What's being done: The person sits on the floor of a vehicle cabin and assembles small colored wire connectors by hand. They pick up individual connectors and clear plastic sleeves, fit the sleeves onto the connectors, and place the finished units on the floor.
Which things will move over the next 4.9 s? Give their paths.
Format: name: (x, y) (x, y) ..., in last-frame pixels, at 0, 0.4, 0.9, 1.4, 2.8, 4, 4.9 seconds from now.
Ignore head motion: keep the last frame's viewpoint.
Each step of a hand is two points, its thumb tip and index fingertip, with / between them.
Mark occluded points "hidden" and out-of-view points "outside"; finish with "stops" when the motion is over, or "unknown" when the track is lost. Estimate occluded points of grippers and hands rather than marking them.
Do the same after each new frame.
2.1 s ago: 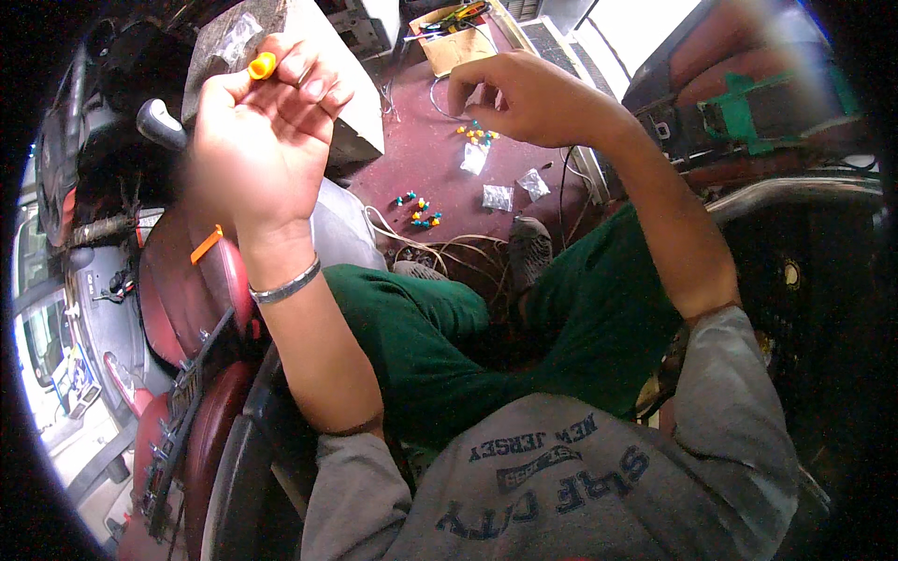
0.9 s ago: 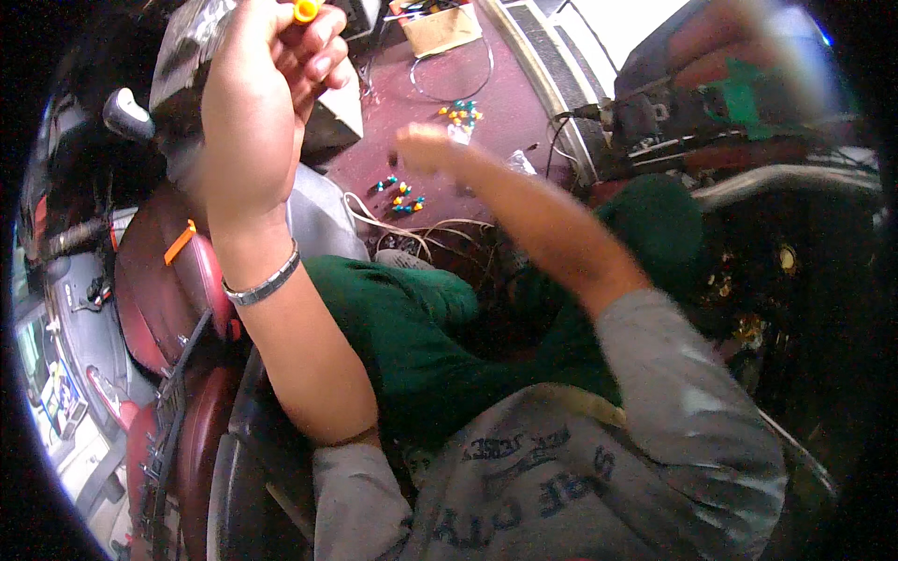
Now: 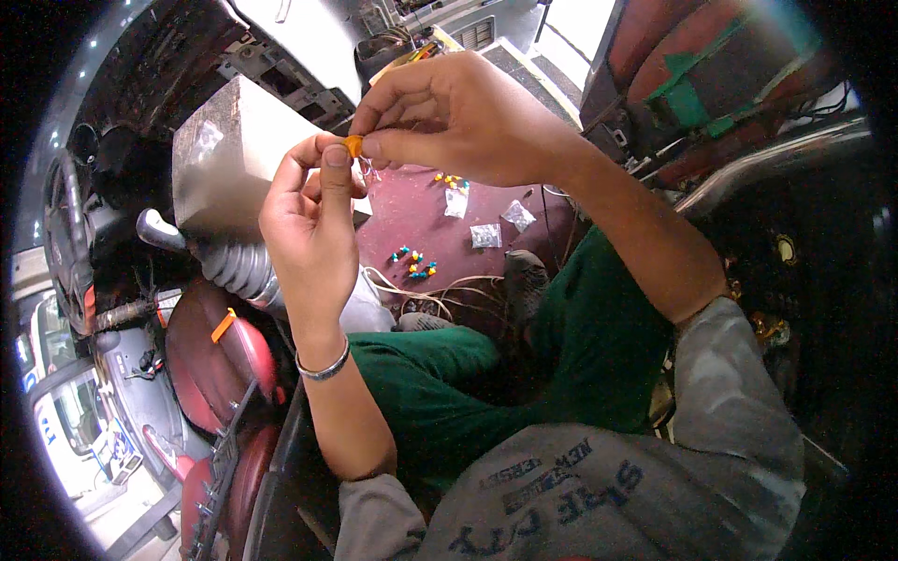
small yellow connector: (354, 144) (363, 141) (360, 140) (359, 132) (368, 160) (361, 221) (362, 142)
left hand: (336, 143)/(346, 139) (353, 143)/(353, 144) (348, 144)/(347, 141) (344, 139)/(345, 140) (369, 171)/(343, 161) (367, 201)/(344, 221) (342, 157)/(359, 134)
right hand: (377, 157)/(363, 136) (380, 154)/(380, 136) (377, 157)/(376, 134) (370, 142)/(376, 115) (386, 151)/(376, 138) (383, 229)/(373, 205) (385, 149)/(373, 107)

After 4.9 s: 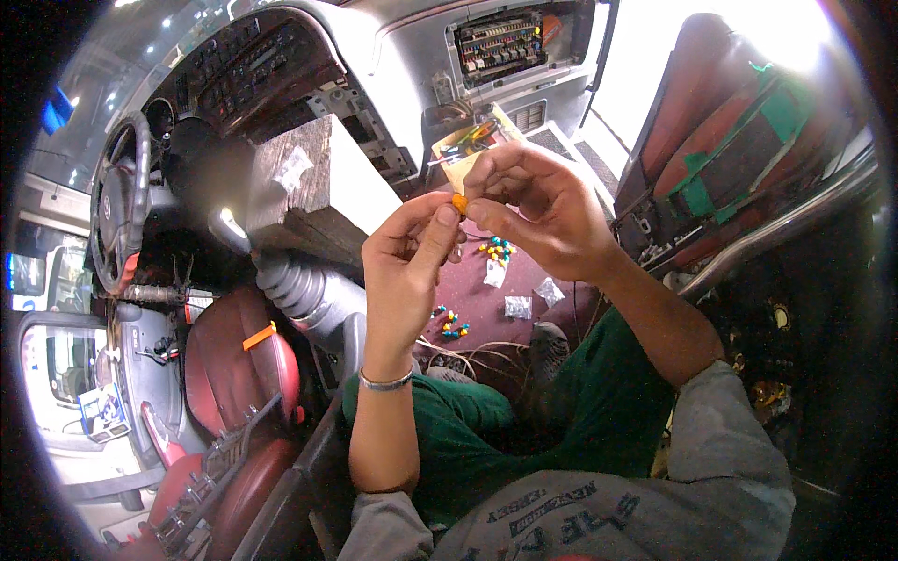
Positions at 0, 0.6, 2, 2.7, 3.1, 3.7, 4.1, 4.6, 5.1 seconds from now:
small yellow connector: (459, 205) (464, 213) (446, 206) (450, 202) (447, 192) (367, 180) (355, 197) (342, 216) (379, 213)
small clear plastic bag of parts: (550, 292) (550, 292) (550, 292) (550, 292) (550, 292) (550, 292) (524, 261) (491, 224) (424, 194)
left hand: (441, 212)/(452, 198) (442, 212)/(463, 205) (433, 212)/(439, 208) (441, 214)/(434, 212) (448, 204)/(432, 180) (339, 186)/(353, 176) (328, 201)/(335, 189) (371, 197)/(371, 215) (441, 204)/(400, 217)
right hand: (477, 214)/(474, 181) (478, 215)/(475, 196) (468, 217)/(459, 201) (467, 210)/(456, 196) (463, 206)/(456, 180) (542, 282)/(535, 272) (551, 297)/(549, 278) (492, 220)/(498, 215) (482, 184)/(475, 161)

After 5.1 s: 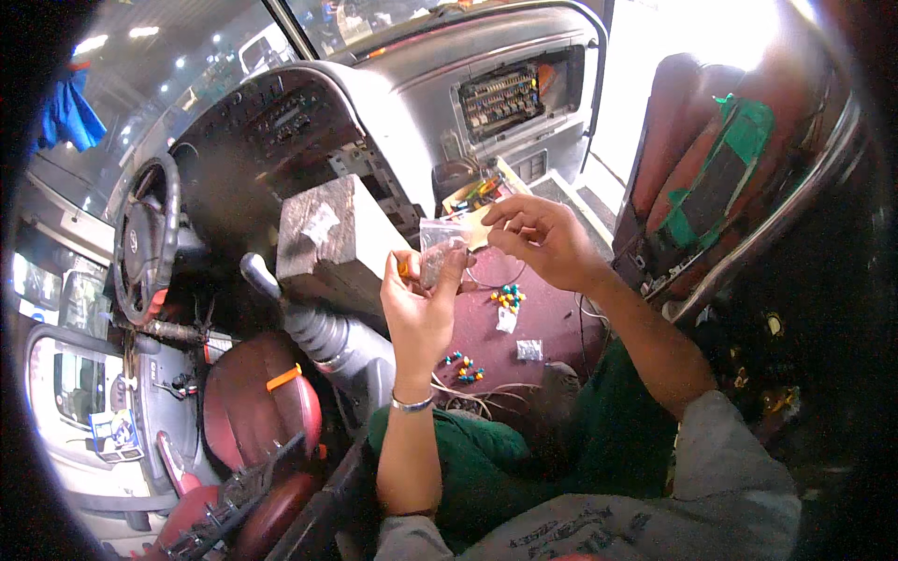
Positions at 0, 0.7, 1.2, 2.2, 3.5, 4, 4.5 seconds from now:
small yellow connector: (404, 266) (425, 268) (423, 271) (415, 273) (432, 283) (427, 286) (424, 283)
small clear plastic bag of parts: (445, 250) (473, 249) (485, 259) (475, 256) (470, 254) (476, 254) (469, 256)
left hand: (456, 257)/(422, 269) (470, 265)/(447, 272) (472, 257)/(440, 281) (470, 258)/(436, 282) (480, 267)/(445, 288) (475, 270)/(440, 294) (475, 267)/(437, 290)
right hand: (490, 239)/(484, 219) (497, 235)/(492, 227) (492, 253)/(495, 245) (490, 267)/(481, 253) (486, 267)/(484, 260) stops

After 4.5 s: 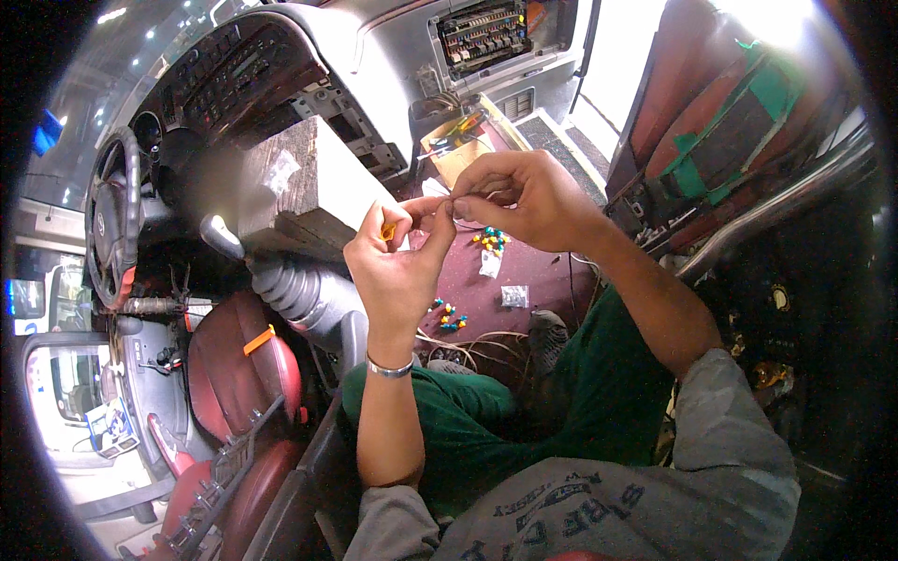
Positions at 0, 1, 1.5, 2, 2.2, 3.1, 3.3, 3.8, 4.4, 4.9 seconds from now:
small yellow connector: (389, 230) (384, 230) (382, 226) (368, 220) (366, 218) (385, 213) (372, 213) (380, 214) (355, 211) (383, 203)
small clear plastic bag of parts: (436, 196) (443, 211) (440, 203) (453, 208) (443, 203) (455, 183) (448, 190) (443, 201) (427, 181) (449, 194)
left hand: (449, 208)/(404, 238) (443, 210)/(402, 238) (446, 207)/(399, 235) (437, 217)/(399, 230) (433, 211)/(394, 223) (434, 197)/(405, 219) (440, 206)/(395, 222) (443, 204)/(399, 216) (416, 196)/(378, 209) (445, 203)/(403, 213)
right hand: (464, 212)/(462, 198) (467, 220)/(457, 205) (464, 211)/(458, 202) (474, 191)/(475, 192) (470, 192)/(467, 185) (472, 182)/(464, 178) (477, 181)/(465, 176) (475, 207)/(461, 194) (487, 161)/(462, 149) (477, 196)/(472, 197)

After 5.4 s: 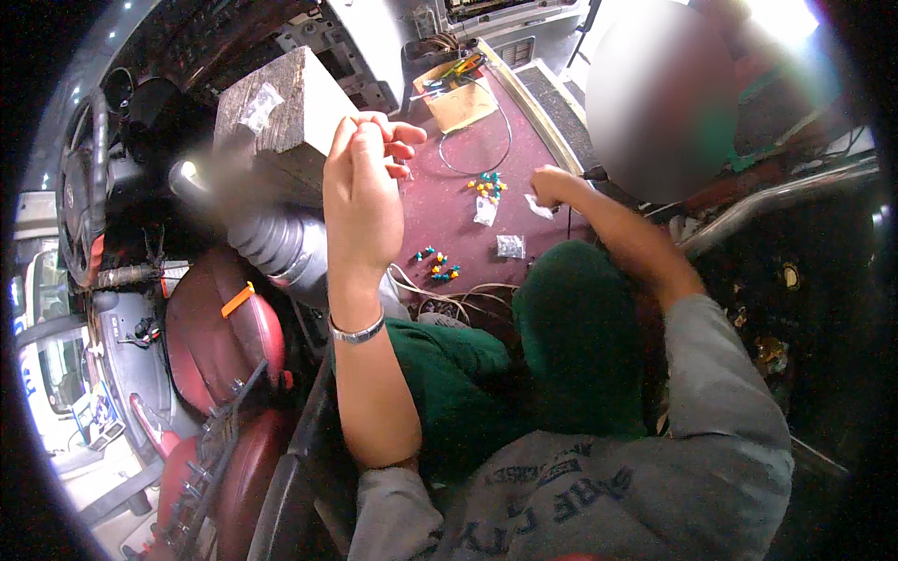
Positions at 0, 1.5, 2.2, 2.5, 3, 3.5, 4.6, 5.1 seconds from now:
small clear plastic bag of parts: (539, 206) (594, 240) stops
left hand: (363, 116)/(398, 132) (449, 140)/(432, 116) (441, 143)/(433, 115) (440, 147)/(432, 116) (447, 152)/(438, 121) (450, 150)/(443, 120) (427, 132)/(425, 114) (433, 135)/(427, 111)
right hand: (544, 203)/(548, 197) (484, 136)/(473, 120) (484, 128)/(484, 116) (482, 132)/(480, 125) (480, 135)/(475, 130) (480, 135)/(476, 130) (470, 121)/(463, 136) (472, 126)/(468, 142)

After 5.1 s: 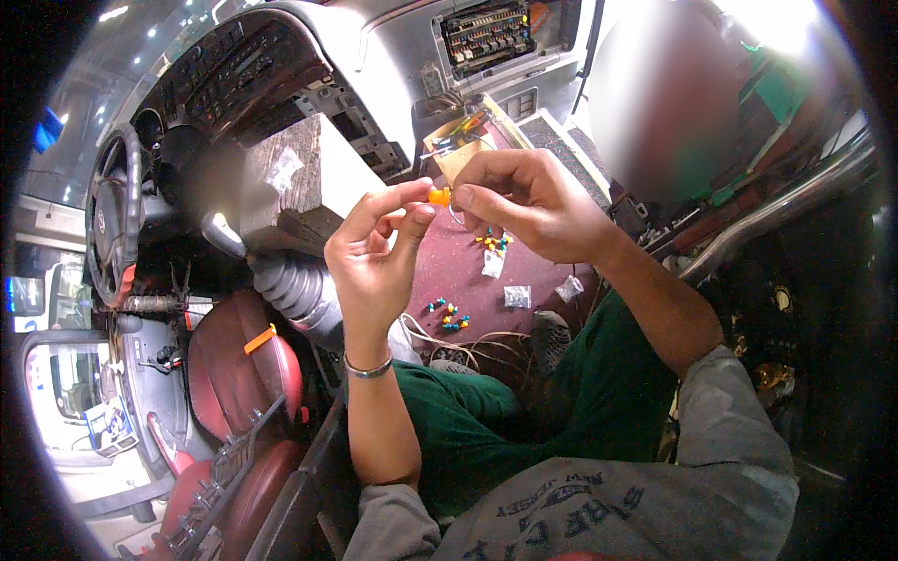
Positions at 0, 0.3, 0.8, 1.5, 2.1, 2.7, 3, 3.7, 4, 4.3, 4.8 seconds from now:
small yellow connector: (439, 198) (438, 202) (435, 179) (437, 188) (434, 193) (437, 180) (436, 180) (430, 192) (436, 181) (438, 184) (430, 188)
left hand: (428, 204)/(424, 183) (427, 209)/(424, 189) (423, 202)/(413, 184) (429, 212)/(424, 190) (405, 199)/(402, 170) (421, 196)/(407, 179) (432, 197)/(422, 181) (424, 199)/(421, 195) (421, 193)/(414, 183) (433, 195)/(424, 174) (424, 192)/(422, 174)
right hand: (459, 197)/(459, 208) (457, 203)/(462, 221) (453, 183)/(445, 213) (447, 204)/(449, 225) (449, 209)/(454, 220) (462, 198)/(463, 181) (464, 200)/(461, 181) (460, 214)/(455, 191) (456, 187)/(455, 172) (457, 178)/(449, 182) (457, 183)/(453, 185)

